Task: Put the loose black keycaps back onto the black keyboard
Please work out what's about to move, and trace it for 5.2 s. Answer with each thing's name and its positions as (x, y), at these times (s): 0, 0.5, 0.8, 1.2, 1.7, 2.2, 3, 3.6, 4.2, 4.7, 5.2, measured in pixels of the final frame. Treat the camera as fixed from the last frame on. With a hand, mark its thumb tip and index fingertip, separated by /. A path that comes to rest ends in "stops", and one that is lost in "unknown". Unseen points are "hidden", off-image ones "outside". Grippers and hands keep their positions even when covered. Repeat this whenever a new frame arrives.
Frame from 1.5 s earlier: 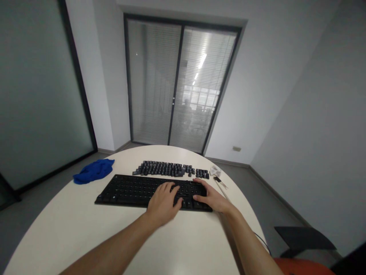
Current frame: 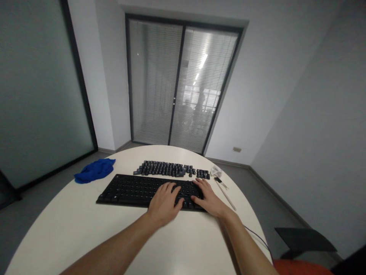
black keyboard: (160, 192) (168, 194) (167, 194) stops
black keycap: (190, 175) (190, 175) (190, 175) (190, 175) hidden hidden (191, 176) (193, 173) (195, 188) (196, 193) (194, 196)
left hand: (181, 198)/(181, 187) (186, 203)/(186, 190) (186, 202)/(185, 189) (188, 204)/(184, 188) (180, 194)/(182, 186) (178, 197)/(179, 185) stops
right hand: (192, 198)/(193, 182) (203, 197)/(198, 182) (198, 191)/(199, 183) (198, 183)/(198, 183) (188, 179)/(187, 177) (185, 176)/(182, 173) (192, 177)/(191, 175) (196, 174)/(195, 172) (197, 189)/(195, 187) (198, 195)/(195, 192) (197, 197)/(194, 194)

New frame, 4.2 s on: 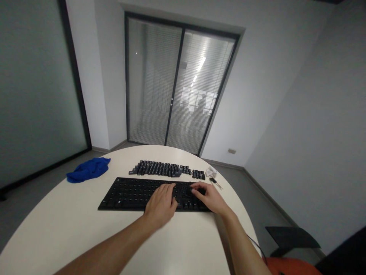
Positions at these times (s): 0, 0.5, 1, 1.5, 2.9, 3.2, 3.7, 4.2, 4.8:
black keycap: (191, 188) (191, 194) (190, 196) (190, 198) stops
right hand: (192, 190)/(190, 188) (193, 195)/(191, 193) (192, 197)/(190, 194) (191, 200)/(189, 198) (190, 197)/(189, 184) stops

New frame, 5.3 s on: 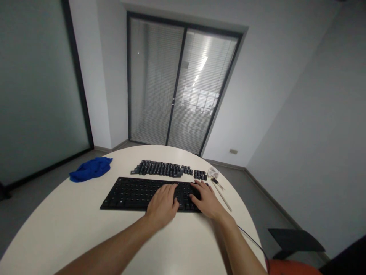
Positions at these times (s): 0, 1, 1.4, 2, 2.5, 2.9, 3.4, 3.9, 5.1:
black keyboard: (161, 195) (174, 195) stops
black keycap: hidden (178, 176) (178, 176) (178, 176) (177, 176) (184, 173) (189, 188) (189, 193) (188, 195)
left hand: (175, 198)/(177, 185) (179, 200)/(177, 189) (180, 200)/(177, 189) (177, 198)/(176, 187) (176, 198)/(176, 187) (177, 198)/(176, 187) (178, 198)/(180, 187) (178, 203)/(187, 193) (179, 203)/(186, 196)
right hand: (191, 196)/(191, 184) (196, 195)/(191, 186) (191, 190)/(191, 186) (190, 180)/(190, 181) (179, 176)/(177, 174) (185, 174)/(184, 171) (191, 189)/(187, 186) (190, 194)/(186, 194) (190, 196)/(189, 197)

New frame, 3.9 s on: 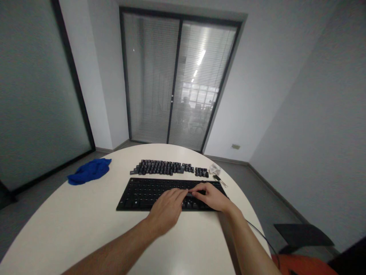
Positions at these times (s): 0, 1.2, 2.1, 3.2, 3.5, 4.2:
left hand: (179, 202)/(188, 192) (180, 202)/(188, 195) (180, 203)/(187, 197) (181, 203)/(189, 199) (181, 203)/(188, 200) (185, 210)/(189, 199)
right hand: (192, 193)/(188, 193) (192, 195)/(190, 196) (190, 197)/(191, 200) (190, 197)/(189, 197) (190, 198)/(189, 193) (190, 197)/(192, 182)

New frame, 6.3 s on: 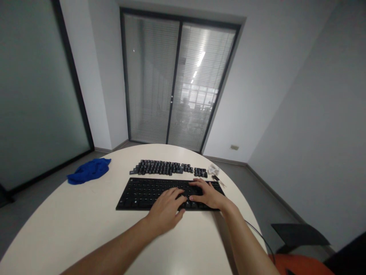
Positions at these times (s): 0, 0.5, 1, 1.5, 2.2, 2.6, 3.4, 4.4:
left hand: (183, 210)/(187, 201) (183, 210)/(187, 200) (184, 209)/(187, 196) (184, 208)/(186, 195) (183, 203)/(182, 193) (173, 193)/(171, 183) (172, 196)/(171, 184) (164, 193)/(166, 182)
right hand: (189, 198)/(189, 184) (189, 196)/(188, 186) (188, 196)/(188, 186) (188, 194)/(188, 186) (188, 194)/(189, 186) (188, 194)/(189, 185) (188, 193)/(188, 185) (180, 177)/(179, 178)

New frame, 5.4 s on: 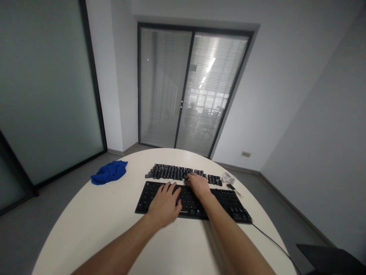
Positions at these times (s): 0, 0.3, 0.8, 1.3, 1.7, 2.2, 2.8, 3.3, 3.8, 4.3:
black keycap: (186, 179) (192, 181) (199, 194) (197, 201) (196, 201) stops
right hand: (187, 181)/(186, 180) (193, 182)/(192, 182) (202, 196)/(198, 194) (199, 201)/(196, 200) (198, 202)/(195, 202) (198, 202)/(195, 202) (197, 205)/(194, 203) (197, 203)/(195, 205) (196, 201)/(199, 187) (196, 202)/(200, 187)

